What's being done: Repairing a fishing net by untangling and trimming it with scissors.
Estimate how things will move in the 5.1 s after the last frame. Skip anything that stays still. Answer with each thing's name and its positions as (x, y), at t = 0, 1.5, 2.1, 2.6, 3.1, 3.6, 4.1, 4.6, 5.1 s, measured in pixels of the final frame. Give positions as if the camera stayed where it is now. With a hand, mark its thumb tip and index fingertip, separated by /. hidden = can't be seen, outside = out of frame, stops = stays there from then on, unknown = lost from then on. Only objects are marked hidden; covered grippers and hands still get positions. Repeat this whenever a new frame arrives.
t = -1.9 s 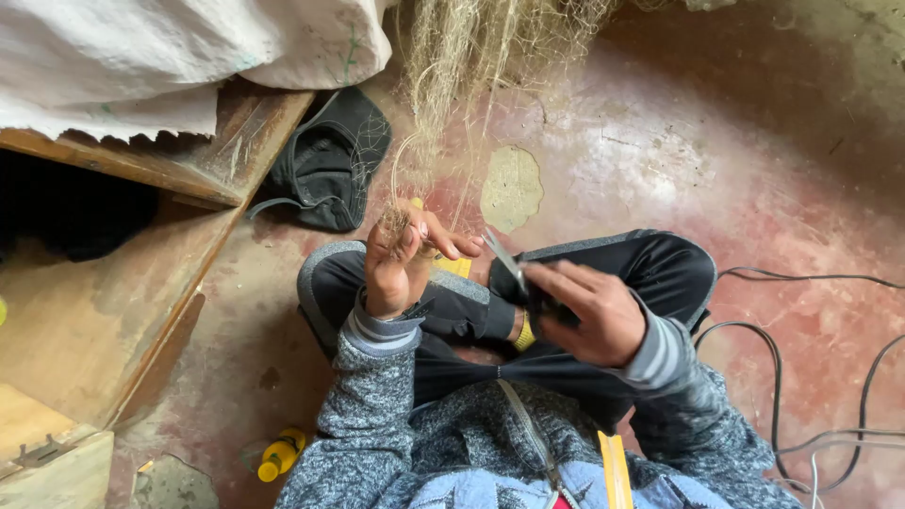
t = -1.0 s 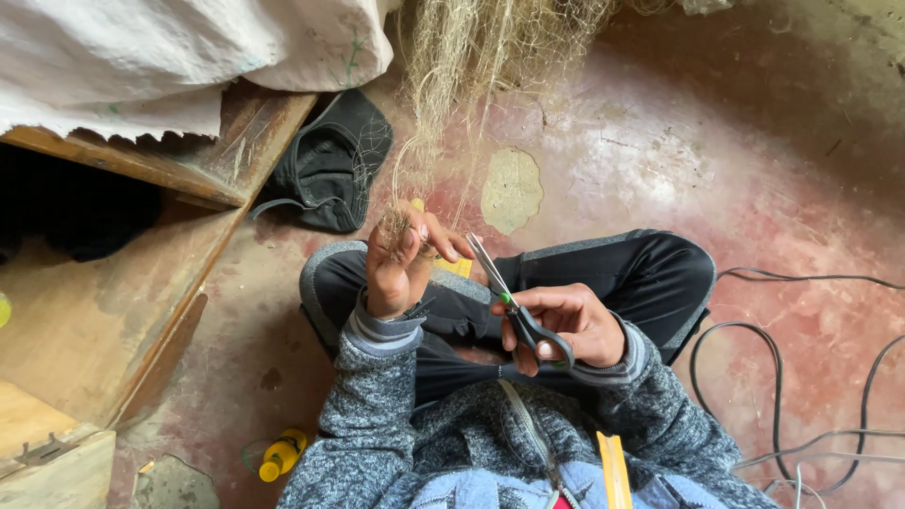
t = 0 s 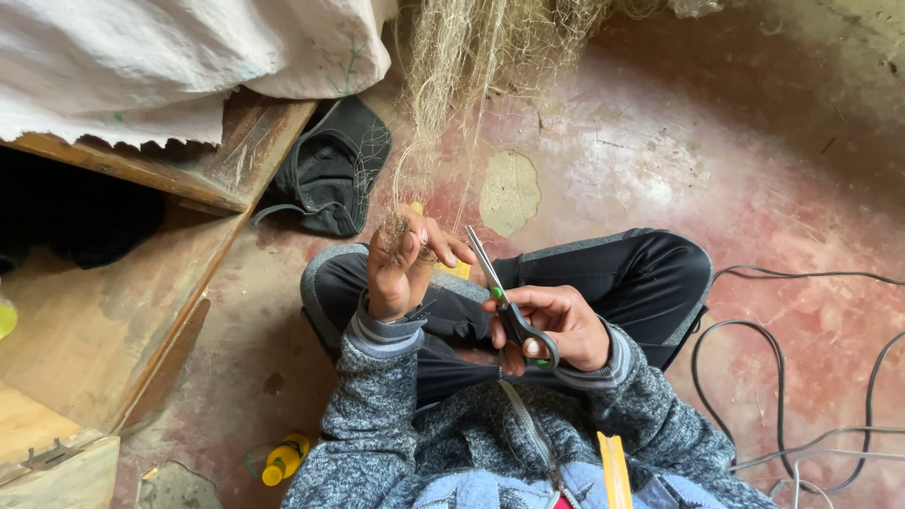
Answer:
black-handled scissors with green pivot: (502, 300) (520, 307) (529, 301) (526, 299) (519, 291) (514, 292) (516, 293) (517, 295) (497, 320)
tangled beige fishing net: (437, 96) (441, 102) (444, 105) (447, 109) stops
left hand: (409, 237)/(421, 244) (414, 243)/(426, 250) (415, 248)/(430, 255) (420, 253)/(433, 259) (419, 253)/(431, 260) (421, 257)/(430, 261) (415, 256)/(427, 263) stops
right hand: (527, 352)/(488, 306) (556, 355)/(505, 323) (574, 348)/(510, 312) (568, 346)/(510, 307) (558, 338)/(504, 298) (551, 340)/(499, 300) (555, 341)/(503, 303) (553, 342)/(501, 302) (513, 376)/(485, 323)

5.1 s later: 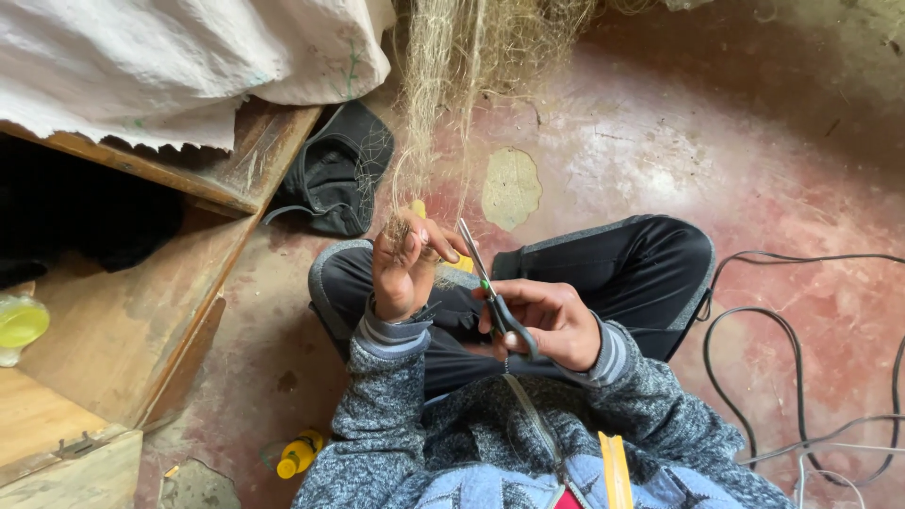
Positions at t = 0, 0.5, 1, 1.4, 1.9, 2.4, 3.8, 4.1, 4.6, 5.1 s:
black-handled scissors with green pivot: (489, 290) (532, 287) (523, 197) (564, 182) (587, 168) (573, 167) (542, 261) (533, 261) (528, 266) (511, 265)
tangled beige fishing net: (430, 96) (430, 93) (426, 79) (452, 59) (495, 54) (485, 50) (457, 77) (458, 79) stops
left hand: (408, 235)/(420, 240) (405, 229)/(417, 236) (403, 215)/(412, 223) (428, 184)/(436, 198) (500, 173)/(508, 164) (481, 164)/(489, 167) (452, 191)/(459, 193) (457, 199)/(465, 202) (460, 215)/(470, 219) (462, 222)/(474, 226)
right hand: (506, 342)/(479, 294) (549, 349)/(516, 292) (548, 252)/(505, 201) (588, 243)/(550, 189) (607, 228)/(576, 167) (591, 220)/(565, 167) (558, 300)/(535, 261) (543, 297)/(524, 252) (561, 316)/(520, 276) (536, 314)/(501, 270)

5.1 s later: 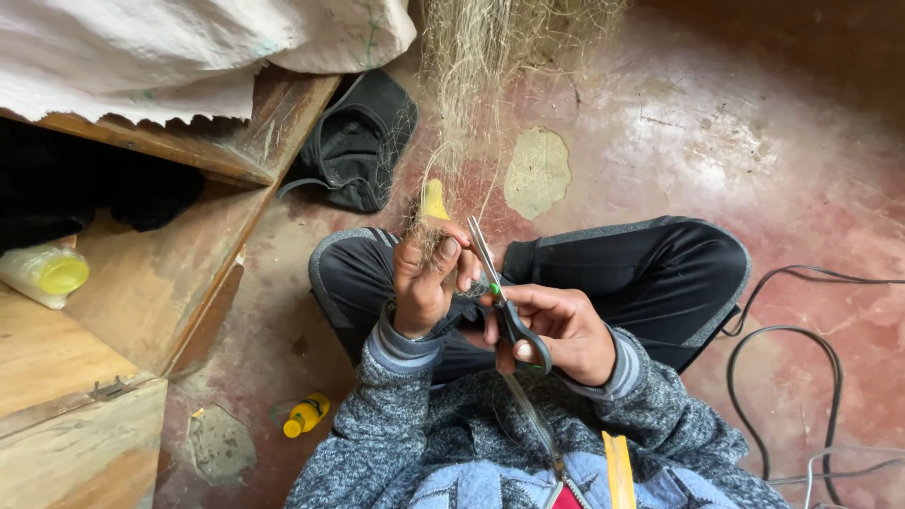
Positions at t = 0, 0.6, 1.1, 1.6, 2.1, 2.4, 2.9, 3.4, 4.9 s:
black-handled scissors with green pivot: (498, 294) (498, 303) (542, 295) (501, 310) (493, 307) (496, 309) (495, 315) (488, 321) (480, 324)
tangled beige fishing net: (460, 89) (458, 92) (442, 93) (441, 102) (441, 106) (439, 108) (439, 107) (440, 107) (443, 100)
left hand: (450, 241)/(465, 245) (452, 252)/(464, 255) (426, 239)/(437, 240) (428, 241)/(442, 242) (431, 247)/(442, 248) (427, 251)/(441, 252) (425, 252)/(439, 253) (426, 255)/(440, 256) (429, 263)/(441, 264)
right hand: (516, 352)/(487, 298) (514, 366)/(490, 310) (549, 359)/(525, 299) (502, 354)/(500, 300) (492, 343)/(493, 296) (493, 342)/(494, 296) (492, 353)/(493, 306) (486, 369)/(487, 311) (474, 363)/(478, 313)

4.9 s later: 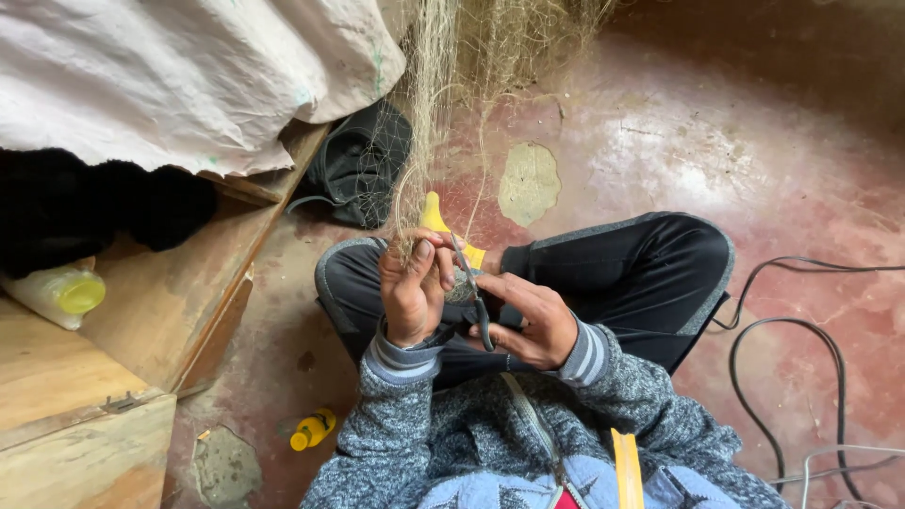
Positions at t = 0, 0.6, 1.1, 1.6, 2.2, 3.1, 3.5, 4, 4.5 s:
black-handled scissors with green pivot: (474, 291) (479, 295) (486, 294) (486, 295) (480, 296) (698, 166) (656, 200) (642, 209) (642, 209)
tangled beige fishing net: (433, 96) (433, 93) (442, 100) (441, 102) (442, 103) (435, 94) (461, 76) (468, 76) (469, 89)
left hand: (426, 244)/(437, 244) (427, 244)/(437, 242) (457, 247)/(450, 242) (457, 246)/(447, 244) (450, 249)/(443, 243) (432, 260)/(434, 241) (459, 249)/(454, 228) (461, 254)/(460, 227) (456, 256)/(455, 235)
right hand: (470, 328)/(472, 281) (479, 340)/(470, 298) (492, 350)/(476, 300) (492, 350)/(475, 300) (479, 344)/(467, 294) (689, 190)/(705, 151) (670, 216)/(674, 205) (654, 171)/(654, 156) (490, 255)/(487, 225)

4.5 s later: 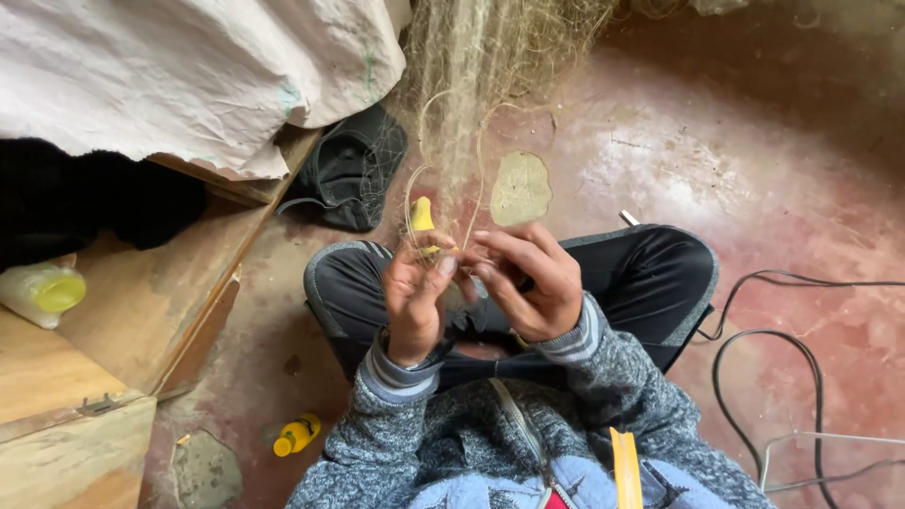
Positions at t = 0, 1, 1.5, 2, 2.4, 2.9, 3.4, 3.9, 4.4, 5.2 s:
tangled beige fishing net: (465, 99) (453, 106) (436, 107) (425, 100) (426, 102) (420, 104) (406, 107) (413, 109) (410, 112) (421, 119)
yellow-orange netting needle: (625, 468) (625, 468) (625, 468) (625, 468) (625, 468) (625, 468) (625, 468) (625, 468) (625, 468) (486, 270)
left hand: (447, 263)/(447, 243) (434, 256)/(444, 252) (409, 258)/(419, 264) (397, 267)/(408, 273) (399, 267)/(406, 275) (410, 255)/(406, 271) (395, 252)/(386, 273) (406, 259)/(397, 277) (402, 272)/(405, 278) (413, 277)/(401, 286)
right hand: (482, 264)/(480, 234) (466, 238)/(460, 235) (470, 239)/(470, 214) (484, 245)/(456, 229) (467, 260)/(450, 225) (474, 257)/(458, 208) (478, 255)/(480, 212) (490, 250)/(490, 200) (606, 324)/(595, 276) (486, 265)/(469, 274)

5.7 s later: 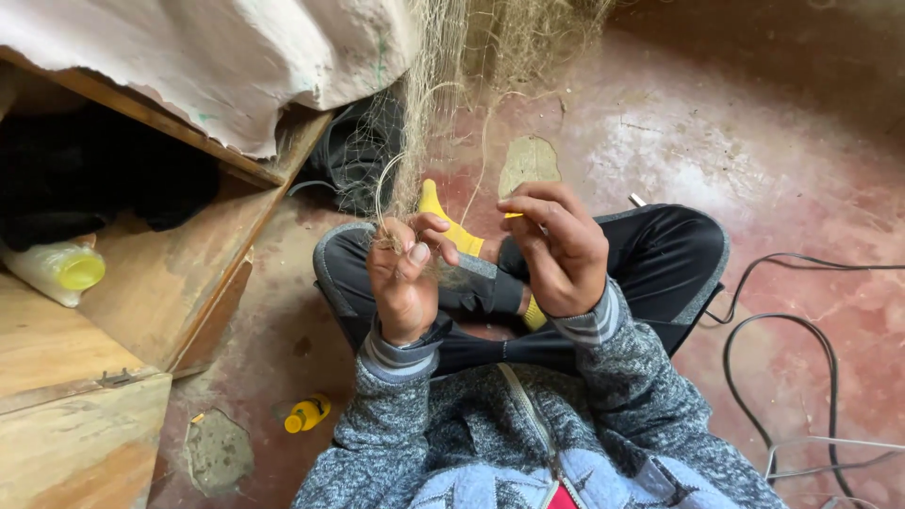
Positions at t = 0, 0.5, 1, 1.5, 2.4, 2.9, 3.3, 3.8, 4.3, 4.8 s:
tangled beige fishing net: (430, 93) (425, 95) (425, 102) (420, 99) (432, 107) (422, 90) (417, 100) (414, 103) (414, 102) (422, 102)
yellow-orange netting needle: (513, 216) (552, 224) (594, 231) (521, 214) (527, 190) (492, 119) (497, 212) (521, 205) (520, 210) (545, 218)
left hand: (422, 244)/(408, 253) (423, 257)/(408, 263) (406, 261)/(409, 265) (383, 267)/(398, 271) (411, 255)/(422, 258) (409, 242)/(407, 243) (398, 248)/(408, 250) (397, 249)/(406, 257) (394, 251)/(400, 257) (392, 262)/(416, 253)
right hand: (516, 221)/(500, 207) (476, 236)/(458, 235) (605, 233)/(583, 222) (479, 229)/(476, 230) (505, 233)/(468, 222) (456, 145)/(421, 154) (448, 226)/(444, 217) (472, 213)/(470, 212) (472, 217)/(470, 223) (506, 226)/(495, 191)

